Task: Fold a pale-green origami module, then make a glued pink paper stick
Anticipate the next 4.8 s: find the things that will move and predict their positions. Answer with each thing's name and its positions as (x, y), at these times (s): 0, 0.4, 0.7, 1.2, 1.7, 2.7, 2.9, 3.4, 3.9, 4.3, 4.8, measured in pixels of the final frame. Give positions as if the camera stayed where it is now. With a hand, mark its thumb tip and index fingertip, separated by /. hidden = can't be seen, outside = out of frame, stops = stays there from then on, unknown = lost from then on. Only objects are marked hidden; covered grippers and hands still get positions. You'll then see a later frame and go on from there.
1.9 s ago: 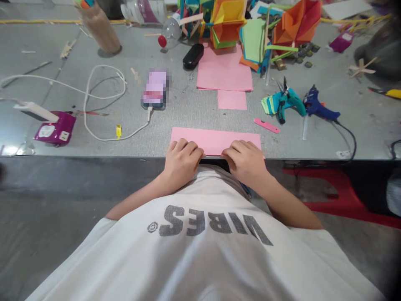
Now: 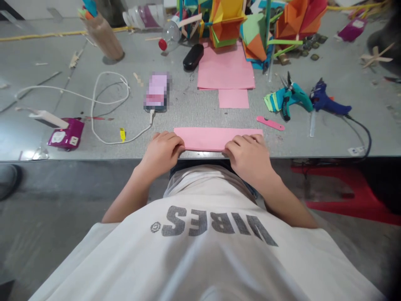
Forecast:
left hand: (183, 146)/(182, 149) (179, 144)/(176, 149) (180, 144)/(175, 149) (179, 145)/(174, 149) (179, 144)/(173, 148) (179, 145)/(180, 146) (179, 145)/(180, 147) (205, 164)/(204, 144) (205, 166)/(207, 146) stops
right hand: (229, 148)/(228, 152) (227, 144)/(229, 150) (227, 144)/(230, 151) (237, 144)/(242, 150) (258, 144)/(258, 149) (200, 150)/(196, 149) (207, 151)/(201, 152) (206, 149)/(202, 152) (213, 151)/(210, 153) (211, 162)/(210, 148) (220, 162)/(220, 150)

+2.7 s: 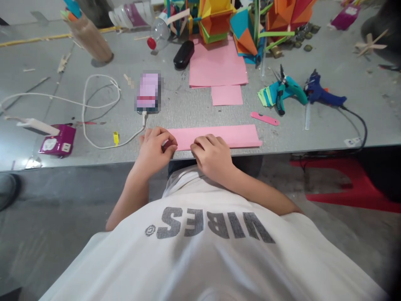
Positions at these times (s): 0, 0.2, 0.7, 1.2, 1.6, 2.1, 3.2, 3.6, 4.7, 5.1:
left hand: (173, 146)/(175, 147) (173, 146)/(175, 147) (201, 163)/(199, 144) (201, 165)/(202, 145) (204, 167)/(204, 146) (204, 167)/(205, 146) (189, 164)/(186, 143) (184, 164)/(175, 143) (195, 149)/(193, 153) (178, 146)/(177, 153)
right hand: (195, 150)/(192, 149) (202, 151)/(197, 151) (200, 149)/(197, 151) (208, 150)/(205, 153) (207, 161)/(205, 148) (216, 161)/(215, 149) (243, 156)/(248, 143) (247, 154)/(248, 144) (235, 145)/(238, 151) (242, 145)/(246, 151)

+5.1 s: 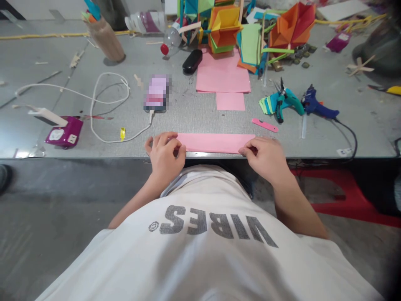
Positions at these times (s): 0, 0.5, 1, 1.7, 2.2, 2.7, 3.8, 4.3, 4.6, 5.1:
left hand: (181, 145)/(180, 152) (172, 149)/(173, 152) (170, 150)/(177, 147) (172, 149)/(178, 147) (179, 156)/(185, 147) (187, 164)/(186, 145) (198, 163)/(196, 145) stops
right hand: (242, 149)/(246, 154) (241, 149)/(247, 154) (244, 148)/(248, 153) (188, 163)/(181, 155) (186, 166)/(180, 153) (189, 161)/(181, 151) (202, 159)/(194, 148) (217, 159)/(215, 147) (224, 159)/(224, 145) (243, 159)/(246, 142)

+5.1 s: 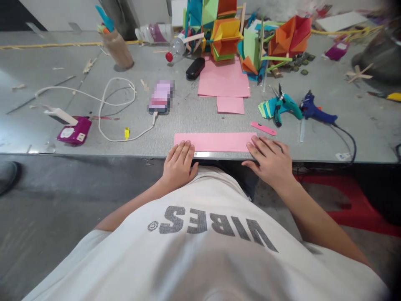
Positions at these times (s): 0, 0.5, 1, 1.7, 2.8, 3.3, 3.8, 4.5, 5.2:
left hand: (196, 163)/(196, 145) (199, 165)/(198, 147) (195, 159)/(199, 155) (190, 151)/(189, 154) (183, 149)/(188, 148) (196, 166)/(202, 148) (198, 165)/(203, 149) (206, 164)/(210, 150) (205, 153)/(207, 157)
right hand: (242, 161)/(245, 145) (248, 155)/(246, 150) (235, 158)/(226, 159) (240, 152)/(241, 157) (202, 158)/(195, 155) (199, 164)/(198, 153) (229, 163)/(231, 149) (228, 160)/(228, 153) (226, 153)/(226, 158)

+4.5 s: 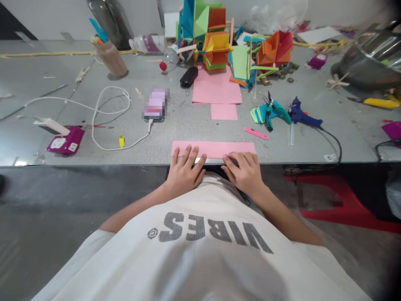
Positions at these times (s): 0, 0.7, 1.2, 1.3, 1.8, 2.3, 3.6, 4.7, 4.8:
left hand: (202, 170)/(206, 155) (201, 159)/(203, 162) (184, 151)/(185, 149) (182, 150)/(183, 150) (180, 151)/(182, 152) (200, 173)/(197, 152) (203, 160)/(203, 160) (190, 152)/(185, 154) (190, 151)/(185, 154)
right hand: (224, 165)/(224, 158) (221, 158)/(222, 163) (240, 152)/(241, 157) (240, 153)/(241, 157) (221, 162)/(210, 154) (196, 174)/(191, 154) (233, 162)/(229, 164) (238, 158)/(235, 161) (241, 157)/(238, 161)

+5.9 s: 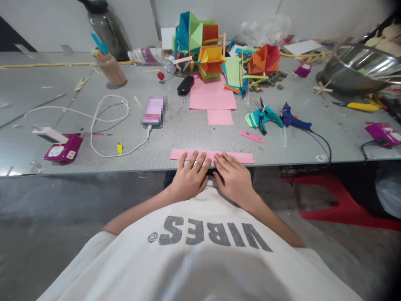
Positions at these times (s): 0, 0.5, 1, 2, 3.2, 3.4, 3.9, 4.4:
left hand: (207, 176)/(211, 160) (186, 171)/(186, 154) (210, 176)/(213, 159) (195, 165)/(193, 168) (191, 155)/(191, 157) (191, 155)/(191, 157) (198, 173)/(198, 158) (183, 169)/(182, 158)
right hand: (217, 171)/(211, 160) (237, 170)/(234, 160) (213, 171)/(214, 159) (229, 163)/(228, 166) (223, 163)/(211, 160) (204, 167)/(197, 158) (200, 173)/(197, 157) (233, 169)/(234, 157)

